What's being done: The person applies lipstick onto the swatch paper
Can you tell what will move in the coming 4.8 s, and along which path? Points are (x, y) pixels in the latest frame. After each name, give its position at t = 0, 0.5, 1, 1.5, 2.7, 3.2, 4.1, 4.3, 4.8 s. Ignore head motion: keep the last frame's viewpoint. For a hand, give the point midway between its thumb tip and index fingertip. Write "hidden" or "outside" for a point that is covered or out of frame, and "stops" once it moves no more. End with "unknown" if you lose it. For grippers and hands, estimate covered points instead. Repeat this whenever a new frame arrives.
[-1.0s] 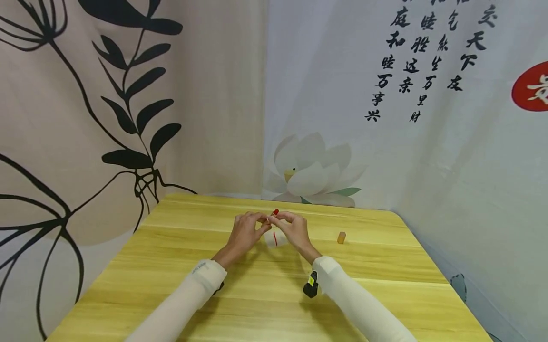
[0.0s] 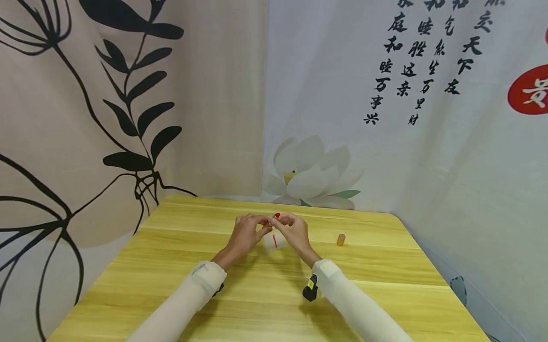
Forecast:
lipstick tube: (272, 220) (271, 222) (271, 222) (271, 223) (268, 225) (268, 226) stops

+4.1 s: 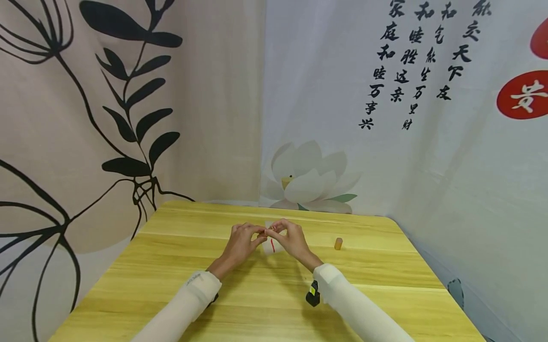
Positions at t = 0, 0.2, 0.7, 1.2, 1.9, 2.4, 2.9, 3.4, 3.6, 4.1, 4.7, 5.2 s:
orange-brown lipstick cap: (338, 244) (338, 244) (338, 244) (338, 244) (338, 244) (338, 244) (338, 244) (335, 240) (327, 231) (298, 222) (281, 228) (280, 230)
right hand: (263, 230) (264, 230) (264, 232) (264, 234) (265, 234) (307, 224) (325, 238) (326, 241) (317, 234) (290, 223) (277, 227) (273, 232)

